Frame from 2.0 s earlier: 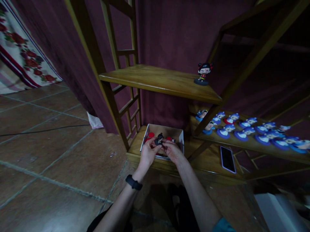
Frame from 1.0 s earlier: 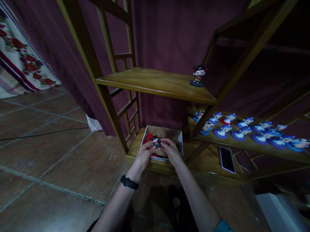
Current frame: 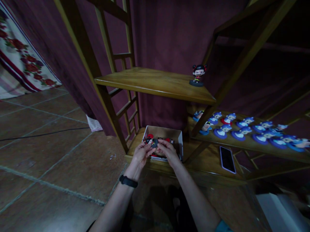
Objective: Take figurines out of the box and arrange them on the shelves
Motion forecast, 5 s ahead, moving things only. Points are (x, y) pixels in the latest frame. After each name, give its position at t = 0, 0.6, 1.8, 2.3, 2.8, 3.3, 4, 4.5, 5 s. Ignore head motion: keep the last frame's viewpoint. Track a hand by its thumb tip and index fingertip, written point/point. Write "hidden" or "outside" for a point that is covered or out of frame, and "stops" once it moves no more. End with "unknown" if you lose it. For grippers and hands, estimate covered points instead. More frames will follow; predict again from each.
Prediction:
black-haired red and black figurine: (151, 142) (154, 141) (158, 137) (156, 138) (156, 138) (159, 139) stops
left hand: (152, 145)/(151, 143) (151, 143)/(151, 141) (155, 145)/(155, 138) (153, 143)/(155, 140) (153, 143)/(155, 138) (157, 145)/(155, 137) (157, 145)/(155, 139) stops
right hand: (158, 145)/(157, 141) (158, 146)/(157, 141) (160, 144)/(160, 140) (159, 144)/(160, 142) (160, 144)/(160, 141) (161, 142)/(162, 135) (161, 142)/(161, 136) (162, 141)/(162, 134) (161, 144)/(159, 141)

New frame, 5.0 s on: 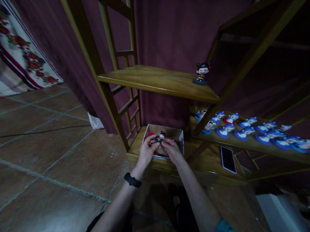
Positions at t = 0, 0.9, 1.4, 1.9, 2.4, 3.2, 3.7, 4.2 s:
black-haired red and black figurine: (161, 137) (164, 141) (166, 144) (165, 144) (159, 141) (159, 137) (157, 136) (154, 137)
left hand: (160, 144)/(157, 136) (161, 150)/(161, 139) (159, 150)/(163, 141) (159, 151)/(162, 141) (160, 147)/(157, 137) (157, 144)/(157, 139) (152, 141)/(155, 139) (152, 142)/(154, 141)

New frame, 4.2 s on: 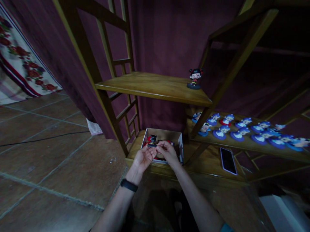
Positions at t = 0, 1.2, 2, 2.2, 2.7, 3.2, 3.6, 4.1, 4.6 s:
black-haired red and black figurine: (153, 140) (156, 140) (159, 142) (158, 142) (156, 143) (155, 154) (159, 178) (158, 224) (159, 225)
left hand: (151, 146)/(153, 145) (156, 147)/(153, 140) (159, 148)/(156, 141) (158, 148)/(155, 141) (157, 151)/(155, 143) (152, 167)/(151, 154) (153, 198)/(152, 173) outside/(147, 217) outside/(149, 215)
right hand: (157, 148)/(158, 147) (161, 146)/(159, 143) (161, 146)/(160, 143) (161, 146)/(160, 143) (162, 148)/(161, 143) (163, 163)/(162, 154) (170, 195)/(166, 174) outside/(169, 208) outside/(166, 207)

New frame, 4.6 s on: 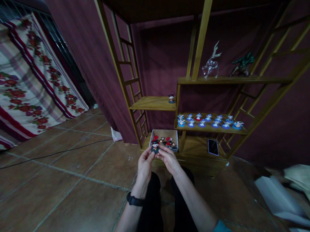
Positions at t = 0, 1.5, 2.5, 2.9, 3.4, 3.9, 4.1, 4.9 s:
black-haired red and black figurine: (155, 148) (155, 147) (156, 147) (157, 147) (158, 113) (168, 100) (168, 101) hidden
left hand: (154, 153)/(152, 147) (155, 154)/(153, 147) (158, 153)/(154, 147) (160, 152)/(158, 145) (162, 119)/(159, 114) (171, 106)/(169, 102) (171, 107)/(168, 102) unknown
right hand: (159, 151)/(158, 146) (160, 151)/(159, 146) (161, 152)/(159, 146) (162, 150)/(161, 145) (170, 153)/(169, 150) (176, 158)/(174, 157) (176, 158)/(175, 158) (177, 160)/(175, 159)

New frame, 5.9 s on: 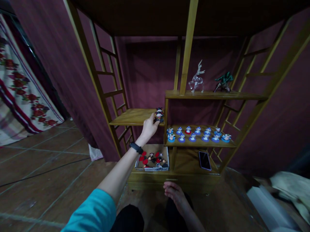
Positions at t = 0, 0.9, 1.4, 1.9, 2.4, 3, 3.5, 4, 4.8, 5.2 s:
left hand: (159, 122)/(156, 113) (146, 159)/(147, 157) (137, 158)/(136, 155) (133, 157)/(133, 155) (134, 157)/(133, 154) (132, 157)/(131, 154) (141, 160)/(142, 159) (143, 160)/(142, 157) stops
right hand: (169, 188)/(167, 185) (160, 173)/(160, 172) (157, 154)/(156, 154) (151, 154)/(150, 153) (148, 155)/(146, 155) (145, 160)/(144, 156) (149, 158)/(148, 156) (147, 156)/(147, 156) stops

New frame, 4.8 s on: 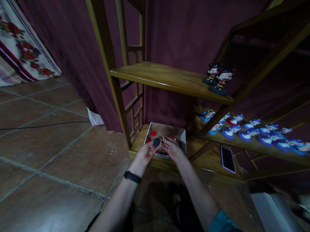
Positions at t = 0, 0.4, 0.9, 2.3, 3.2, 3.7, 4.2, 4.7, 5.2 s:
left hand: (154, 142)/(156, 140) (158, 145)/(156, 141) (156, 147)/(155, 137) (159, 148)/(162, 141) (152, 139)/(154, 140) (154, 139)/(155, 143) (156, 141)/(156, 142) stops

